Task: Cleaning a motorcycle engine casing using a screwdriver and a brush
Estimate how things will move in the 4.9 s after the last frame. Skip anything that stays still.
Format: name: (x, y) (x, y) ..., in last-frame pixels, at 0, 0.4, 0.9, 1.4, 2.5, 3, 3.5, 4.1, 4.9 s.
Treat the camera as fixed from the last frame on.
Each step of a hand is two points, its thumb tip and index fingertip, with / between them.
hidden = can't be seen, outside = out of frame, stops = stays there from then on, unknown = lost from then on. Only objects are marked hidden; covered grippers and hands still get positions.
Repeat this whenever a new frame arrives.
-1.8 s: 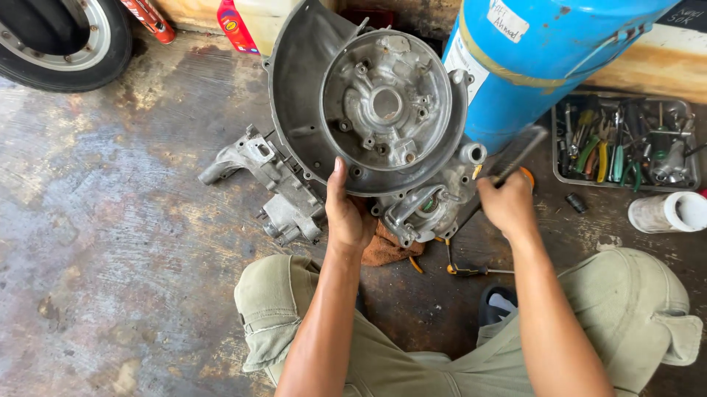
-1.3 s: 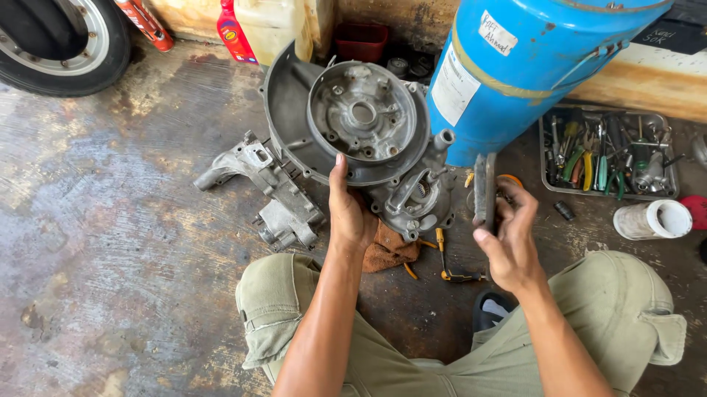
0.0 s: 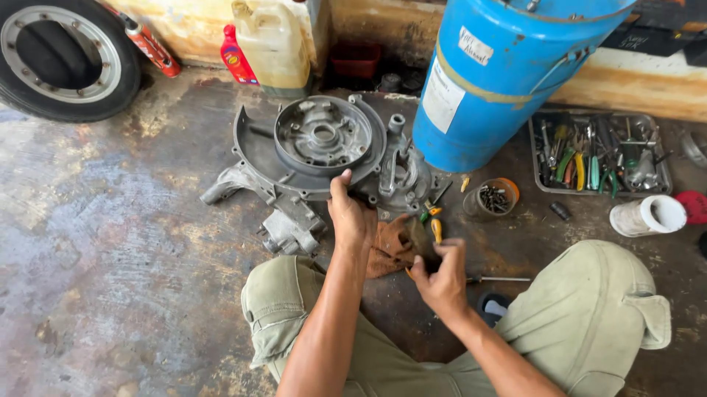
large round aluminium engine casing: (331, 152) (328, 144) (367, 161) (416, 182) (417, 167) (426, 160) (423, 163) (431, 166) (428, 165)
wooden wire brush: (423, 243) (421, 247) (495, 186) (454, 173) (459, 182) (436, 205) (432, 207) (436, 214) (428, 200)
left hand: (345, 166)/(342, 166) (347, 173)/(353, 165) (359, 159)/(344, 167) (372, 169)/(394, 173) (435, 220)/(412, 203) (433, 222)/(408, 206) (430, 228)/(407, 208) (436, 236)/(414, 213) (433, 229)/(410, 208)
right hand: (417, 255)/(433, 250) (421, 260)/(431, 238) (474, 190)/(476, 175) (429, 193)/(439, 175) (464, 212)/(465, 160) (450, 236)/(440, 222) (449, 241)/(434, 229) (450, 245)/(439, 229) (441, 232)/(429, 213)

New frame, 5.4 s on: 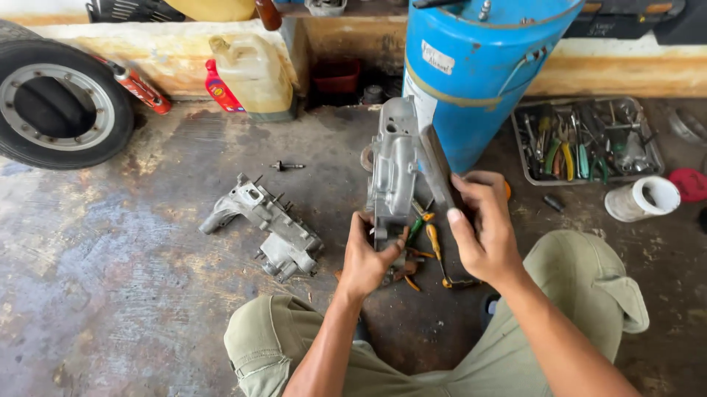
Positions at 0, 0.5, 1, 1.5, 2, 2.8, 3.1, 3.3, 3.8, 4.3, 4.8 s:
large round aluminium engine casing: (394, 182) (391, 183) (395, 178) (404, 177) (409, 181) (421, 196) (422, 197) (429, 196) (440, 194) (447, 190) (415, 188)
wooden wire brush: (440, 176) (448, 197) (434, 213) (460, 193) (454, 170) (459, 183) (464, 182) (469, 181) (476, 182) (484, 175) (443, 186)
left hand: (408, 245)/(382, 226) (408, 244)/(381, 227) (408, 246)/(383, 229) (413, 248)/(390, 233) (416, 249)/(391, 236) (413, 232)/(411, 241) (393, 220)/(413, 227) (404, 233)/(415, 233) (403, 235)/(417, 221) (442, 280)/(414, 236) (421, 258)/(394, 235)
right hand: (452, 212)/(451, 181) (454, 225)/(459, 191) (437, 237)/(440, 203) (442, 226)/(452, 204) (416, 201)/(431, 187) (419, 216)/(429, 194) (427, 218)/(437, 198) (430, 215)/(442, 195) (433, 213)/(448, 193) (435, 206)/(454, 183) (446, 232)/(457, 186)

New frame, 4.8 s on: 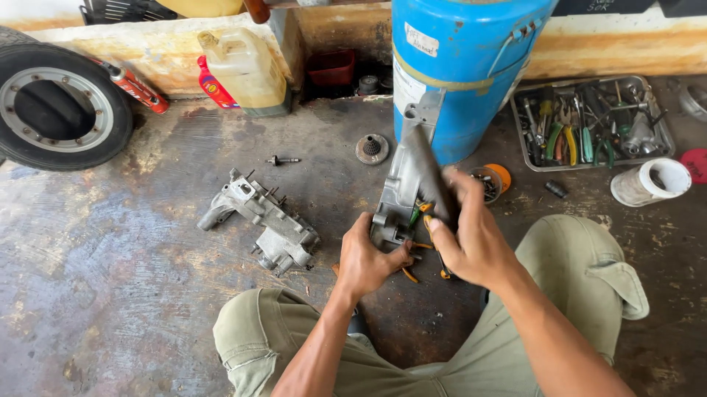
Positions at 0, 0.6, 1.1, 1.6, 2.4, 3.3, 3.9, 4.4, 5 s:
large round aluminium engine casing: (404, 179) (414, 175) (404, 176) (408, 176) (395, 172) (421, 192) (406, 227) (406, 238) (379, 227)
wooden wire brush: (429, 176) (390, 211) (380, 206) (382, 204) (437, 157) (476, 155) (449, 188) (451, 191) (414, 209)
left hand: (413, 250)/(385, 228) (413, 256)/(386, 230) (413, 252)/(384, 234) (411, 248)/(380, 230) (402, 250)/(375, 229) (429, 276)/(403, 249) (350, 168)/(357, 157) (337, 185)/(361, 196) (328, 191)/(342, 186)
right hand: (434, 223)/(444, 176) (419, 248)/(406, 235) (409, 231)/(392, 224) (409, 228)/(396, 220) (432, 203)/(432, 183) (439, 200)/(441, 194) (430, 230)/(435, 223) (433, 236)/(432, 225) (414, 248)/(410, 234)

